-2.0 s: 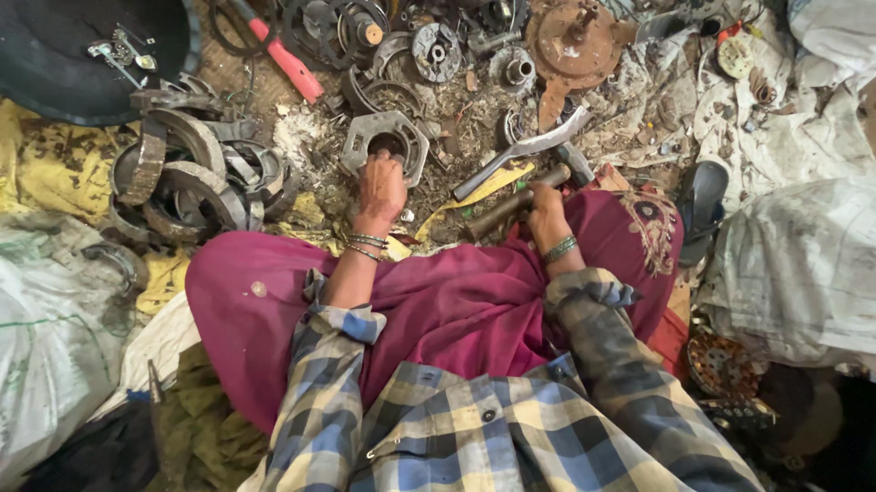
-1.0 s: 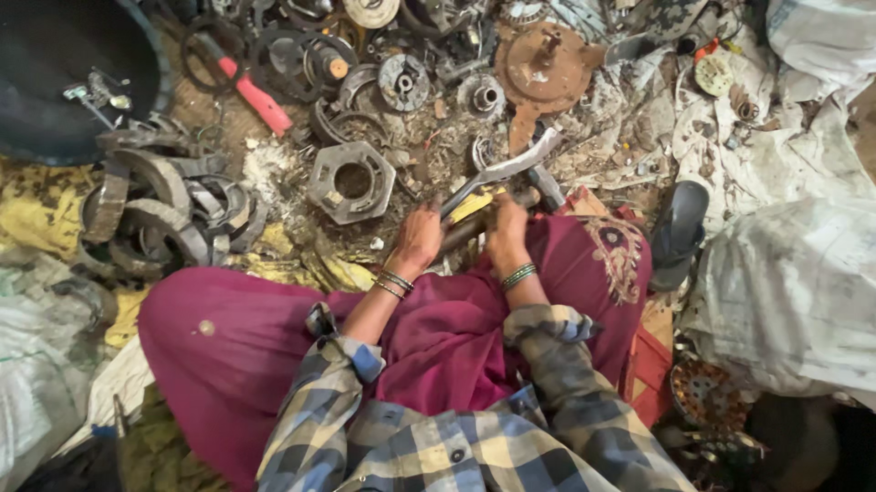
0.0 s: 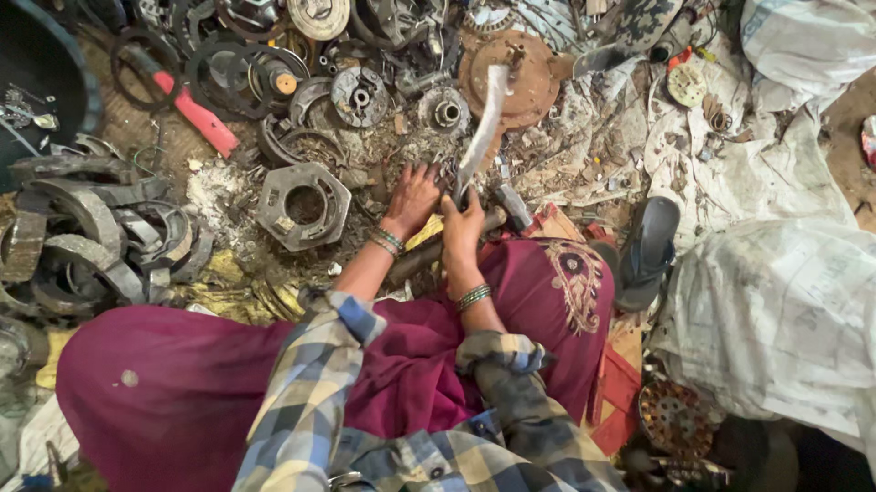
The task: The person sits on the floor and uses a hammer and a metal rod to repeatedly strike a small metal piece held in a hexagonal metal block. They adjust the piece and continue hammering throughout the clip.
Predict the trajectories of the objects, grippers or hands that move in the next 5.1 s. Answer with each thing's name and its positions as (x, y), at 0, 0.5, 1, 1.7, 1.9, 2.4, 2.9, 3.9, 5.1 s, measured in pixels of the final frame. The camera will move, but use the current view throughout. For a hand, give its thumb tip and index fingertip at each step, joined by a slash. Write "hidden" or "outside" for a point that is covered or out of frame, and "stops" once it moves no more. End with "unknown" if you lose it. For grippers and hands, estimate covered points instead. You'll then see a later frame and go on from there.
curved metal rod: (483, 137) (448, 150) stops
curved metal brake shoe: (424, 160) (392, 177) (307, 118) (316, 133) stops
left hand: (439, 193)/(444, 178) (384, 199)/(387, 185) (364, 151)/(354, 88) (621, 473)/outside (623, 467)/outside (621, 391)/(668, 435) (629, 390)/(672, 436) (379, 172)/(305, 163) (273, 173)/(295, 168)
right hand: (444, 201)/(453, 189) (432, 188)/(463, 165) (435, 201)/(436, 191) (434, 206)/(433, 199) (436, 206)/(435, 200) (437, 206)/(435, 199) (436, 206)/(433, 199) (453, 210)/(457, 200) (465, 222)/(466, 222)

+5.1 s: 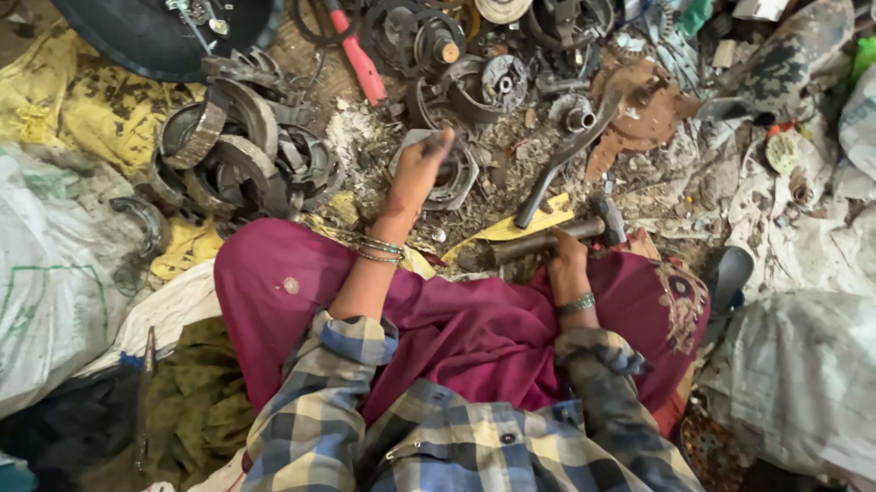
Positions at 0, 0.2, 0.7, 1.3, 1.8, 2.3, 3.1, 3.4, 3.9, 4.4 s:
wooden-handled hammer: (558, 238) (559, 234) (585, 228) (560, 202) (528, 210) (506, 209) (510, 207) (658, 172) (518, 201) (596, 203)
left hand: (452, 132)/(458, 132) (468, 186)/(453, 161) (463, 204)/(451, 185) (447, 188)/(448, 191) (447, 191)/(449, 189) (442, 189)/(444, 190) (441, 187)/(441, 189) (444, 198)/(443, 197) (449, 192)/(442, 194) (461, 203)/(453, 198)
right hand: (555, 225)/(554, 225) (562, 218)/(562, 220) (592, 212)/(585, 210) (535, 225)/(563, 197) (508, 235)/(527, 207) (494, 228)/(510, 208) (496, 219)/(516, 204) (590, 210)/(633, 188) (506, 219)/(521, 202) (560, 229)/(588, 205)

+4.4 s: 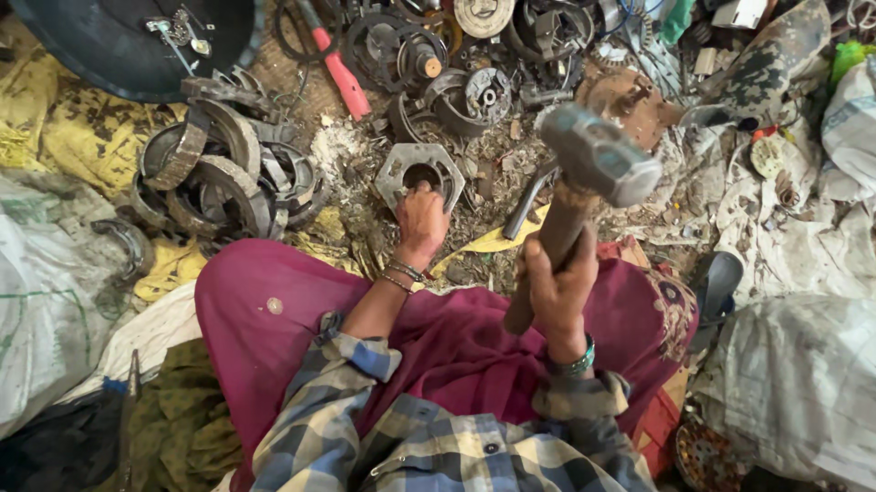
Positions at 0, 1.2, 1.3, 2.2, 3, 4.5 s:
wooden-handled hammer: (568, 212) (488, 219) (490, 220) (518, 214) (520, 212) (509, 229)
left hand: (446, 212)/(438, 208) (444, 198)/(435, 198) (437, 203)/(431, 201) (444, 203)/(434, 200) (438, 195)/(438, 189) (442, 196)/(435, 192)
right hand: (533, 238)/(560, 214) (478, 235)/(495, 218) (482, 238)/(499, 219) (504, 236)/(519, 214) (508, 236)/(522, 219) (499, 245)/(516, 225)

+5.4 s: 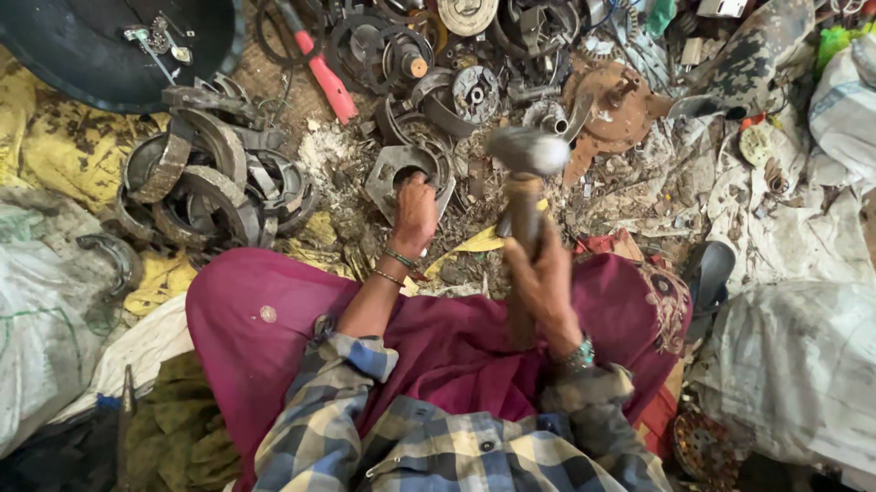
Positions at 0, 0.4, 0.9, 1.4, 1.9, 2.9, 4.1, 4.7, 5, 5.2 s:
wooden-handled hammer: (524, 216) (479, 230) (575, 203) (498, 230) (493, 227) (489, 233) stops
left hand: (428, 197)/(427, 194) (425, 184)/(427, 184) (428, 183)/(429, 187) (421, 185)/(423, 188) (440, 194)/(429, 195) (428, 155)/(423, 151) (428, 203)/(416, 179) (378, 180)/(382, 152) (358, 171)/(358, 154) (368, 172)/(368, 170)
right hand: (509, 242)/(522, 218) (480, 247)/(499, 223) (540, 236)/(568, 212) (491, 249)/(501, 232) (486, 242)/(499, 225) (478, 241)/(492, 227) (477, 240)/(493, 226) (479, 240)/(490, 230) stops

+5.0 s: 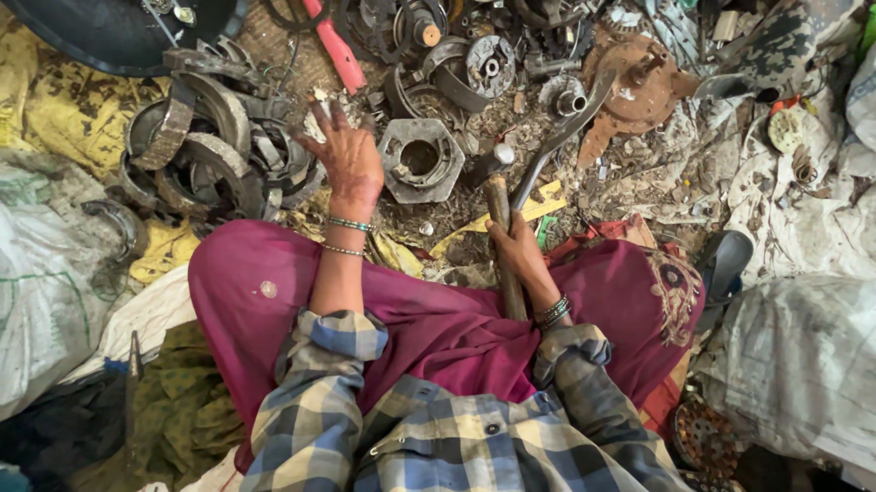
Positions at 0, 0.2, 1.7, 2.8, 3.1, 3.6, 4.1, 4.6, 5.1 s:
wooden-handled hammer: (501, 216) (500, 215) (499, 216) (498, 215) (499, 215) (499, 214) (497, 215) (517, 198) (492, 203)
small metal piece: hidden hidden (376, 118) (369, 112) (362, 110) (345, 105) (415, 162) stops
left hand: (366, 146)/(367, 128) (376, 147)/(377, 145) (389, 120)/(386, 110) (381, 110)/(382, 101) (373, 114)/(372, 98) (352, 104)/(337, 86) (432, 183)/(429, 174) (425, 184)/(426, 184) (425, 183)/(425, 186)
right hand: (489, 222)/(499, 211) (488, 221)/(498, 213) (488, 221)/(497, 215) (488, 220)/(496, 216) (487, 221)/(495, 217) (487, 220)/(497, 217) (486, 225)/(492, 215) (500, 217)/(514, 199) (477, 217)/(492, 201)

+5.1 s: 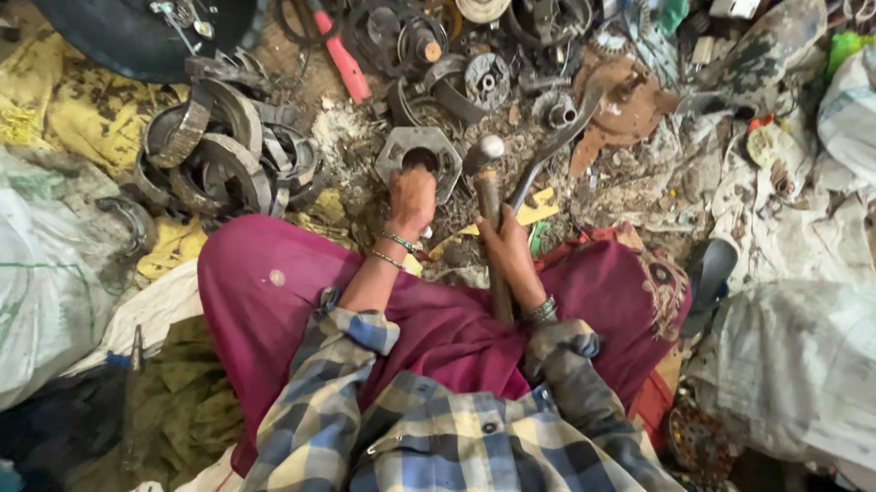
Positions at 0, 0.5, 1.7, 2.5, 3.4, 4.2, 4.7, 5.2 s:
wooden-handled hammer: (490, 209) (511, 207) (545, 183) (582, 189) (552, 178) (549, 188) (546, 187) (488, 216)
right hand: (476, 222)/(490, 208) (484, 218)/(504, 206) (522, 210)/(533, 202) (541, 213)/(568, 192) (513, 198)/(532, 184) (519, 210)/(542, 187) (527, 210)/(534, 200) (475, 221)/(493, 215)

